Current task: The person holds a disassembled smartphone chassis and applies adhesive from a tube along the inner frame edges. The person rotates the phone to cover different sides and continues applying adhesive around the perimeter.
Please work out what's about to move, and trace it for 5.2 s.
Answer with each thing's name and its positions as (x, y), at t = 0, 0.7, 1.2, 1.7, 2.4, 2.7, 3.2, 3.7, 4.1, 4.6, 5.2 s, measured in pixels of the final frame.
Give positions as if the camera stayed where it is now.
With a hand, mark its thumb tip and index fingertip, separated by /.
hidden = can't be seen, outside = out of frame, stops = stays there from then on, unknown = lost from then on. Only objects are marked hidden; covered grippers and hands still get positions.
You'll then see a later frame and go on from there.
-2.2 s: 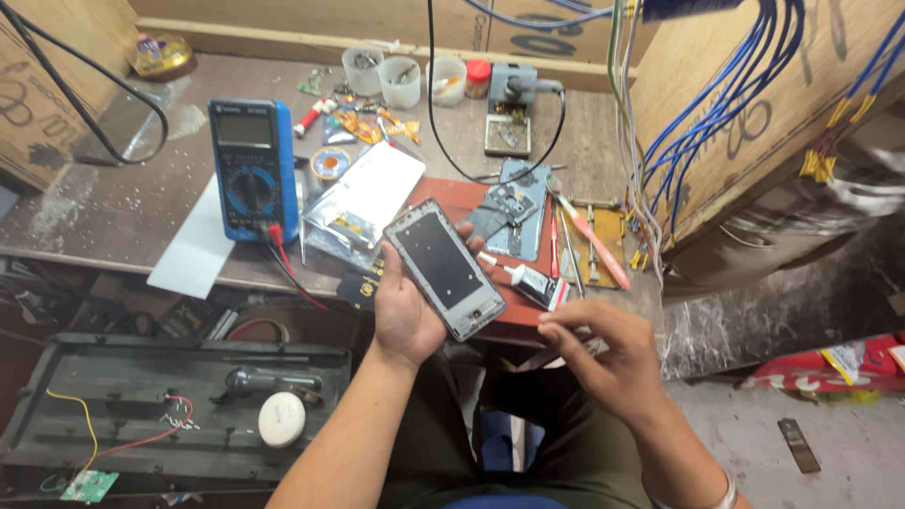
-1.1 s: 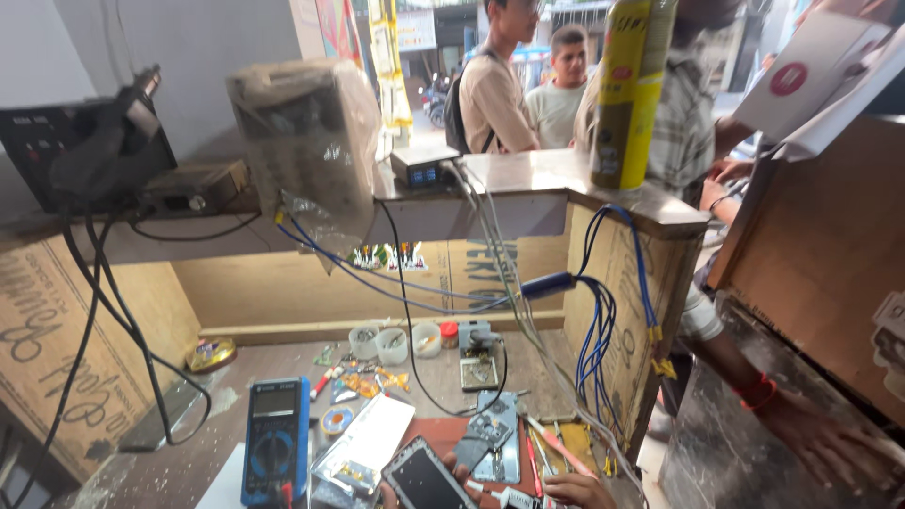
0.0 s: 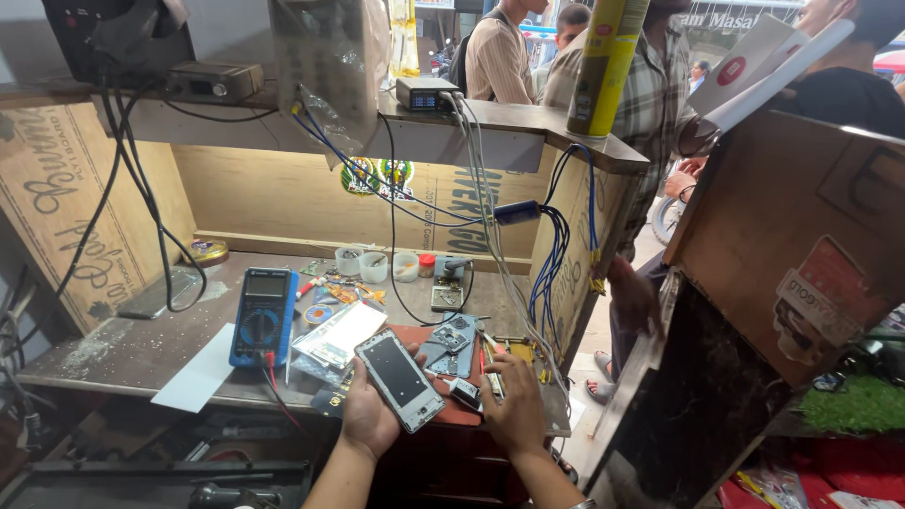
smartphone chassis: (399, 380) (389, 388) stops
black and white adhesive tube: (464, 392) (464, 392) (464, 392) (464, 392) (447, 392) (484, 360) (502, 378) (481, 379) (487, 373) (494, 366) (477, 361)
small white tube cap: (430, 375) (430, 375) (430, 375) (430, 375) (462, 353) (475, 344) (484, 371) (461, 392) (447, 401) stops
left hand: (352, 352)/(408, 342) (345, 361)/(398, 351) (345, 363)/(402, 356) (341, 368)/(400, 357) (339, 372)/(390, 356) stops
right hand: (484, 379)/(489, 371) (473, 387)/(479, 379) (475, 392)/(483, 382) (478, 389)/(484, 387) (433, 403)/(439, 383) (481, 364)/(483, 358) (493, 379)/(495, 381) (472, 394)/(473, 389) (459, 406)/(464, 404) (487, 379)/(494, 369) (463, 384)/(468, 368)

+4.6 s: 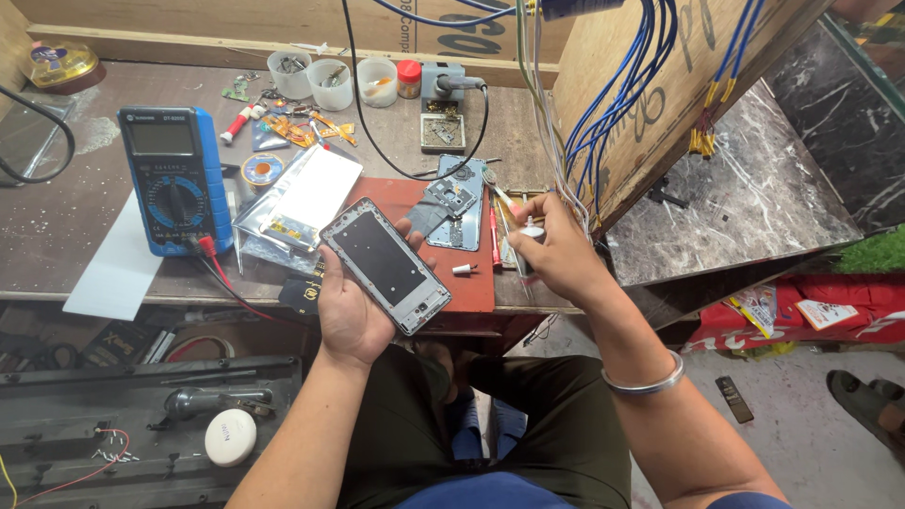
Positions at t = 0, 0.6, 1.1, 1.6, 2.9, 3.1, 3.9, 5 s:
black and white adhesive tube: (527, 233) (511, 242) stops
right hand: (511, 235)/(520, 220) (482, 249)/(488, 227) (466, 280)/(472, 272) (472, 275)/(469, 270) (522, 277)/(522, 258) (491, 252)/(504, 251) (462, 276)/(471, 271) (469, 280)/(471, 272)

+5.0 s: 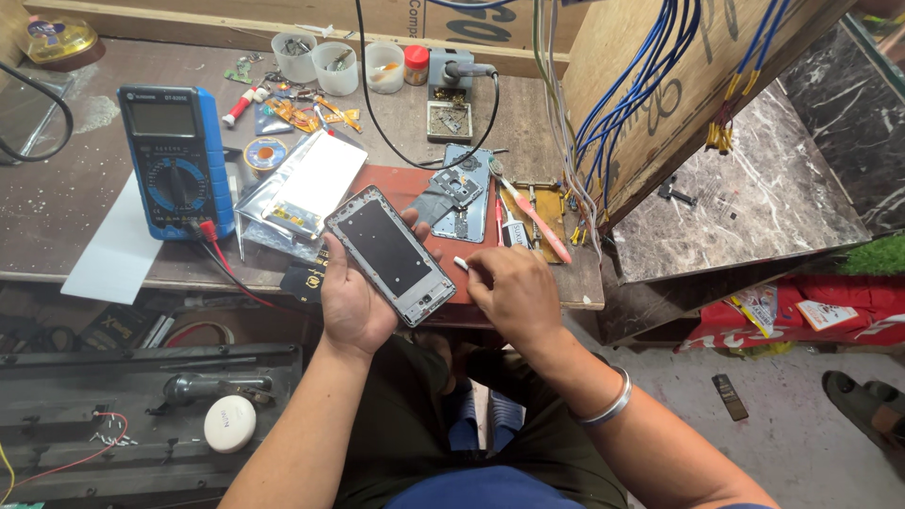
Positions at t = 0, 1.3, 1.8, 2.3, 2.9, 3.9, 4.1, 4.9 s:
right hand: (470, 273)/(473, 264) (480, 279)/(465, 266) (468, 275)/(463, 266) (464, 283)/(460, 270) (464, 284)/(458, 271) (499, 278)/(472, 245) (497, 272)/(475, 254) (526, 368)/(511, 356)

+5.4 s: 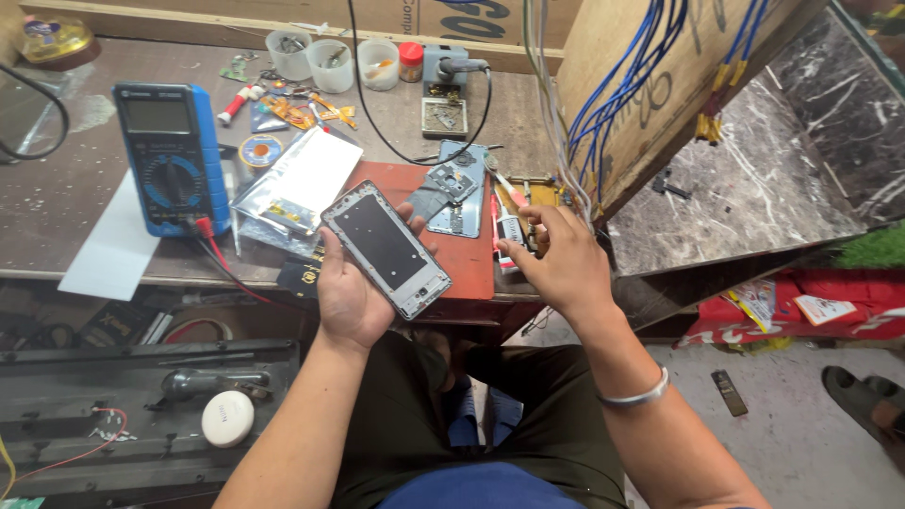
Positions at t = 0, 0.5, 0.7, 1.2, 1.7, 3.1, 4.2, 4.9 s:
smartphone chassis: (385, 250) (376, 250) (372, 252) (379, 250) (397, 244) (409, 257) stops
black and white adhesive tube: (509, 236) (490, 235) (451, 253) (514, 208) (541, 210) (401, 243) (394, 247) (390, 247)
left hand: (315, 224)/(380, 199) (308, 232)/(369, 203) (305, 233)/(363, 203) (309, 231)/(369, 201) (328, 216)/(400, 195) (336, 227)/(389, 188) stops
right hand: (503, 248)/(526, 220) (489, 248)/(471, 226) (434, 276)/(430, 249) (494, 214)/(505, 194) (521, 228)/(529, 188) (405, 261)/(416, 243) (402, 261)/(413, 244) (400, 261)/(409, 246)

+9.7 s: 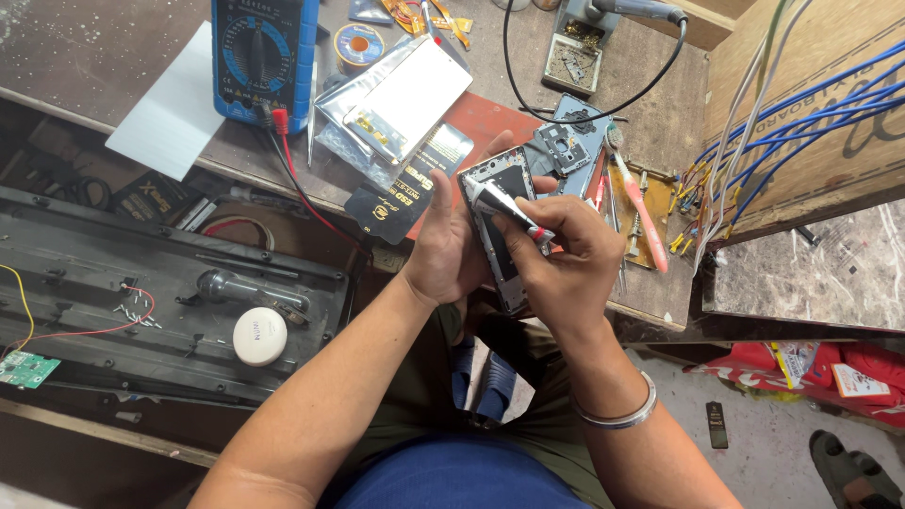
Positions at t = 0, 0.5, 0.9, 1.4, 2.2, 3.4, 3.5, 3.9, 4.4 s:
black and white adhesive tube: (511, 212) (510, 214) (512, 217) (514, 221) (517, 234) (526, 254) (527, 256) (528, 264) (532, 275)
left hand: (425, 167)/(510, 132) (423, 167)/(510, 132) (424, 168)/(508, 131) (425, 169)/(508, 131) (424, 170)/(506, 131) (442, 170)/(510, 132) stops
right hand: (502, 216)/(515, 205) (501, 221)/(514, 212) (505, 226)/(519, 212) (508, 232)/(521, 219) (510, 242)/(523, 228) (522, 263)/(536, 248) (522, 267)/(535, 252) (523, 274)/(538, 260) (527, 285)/(539, 271)

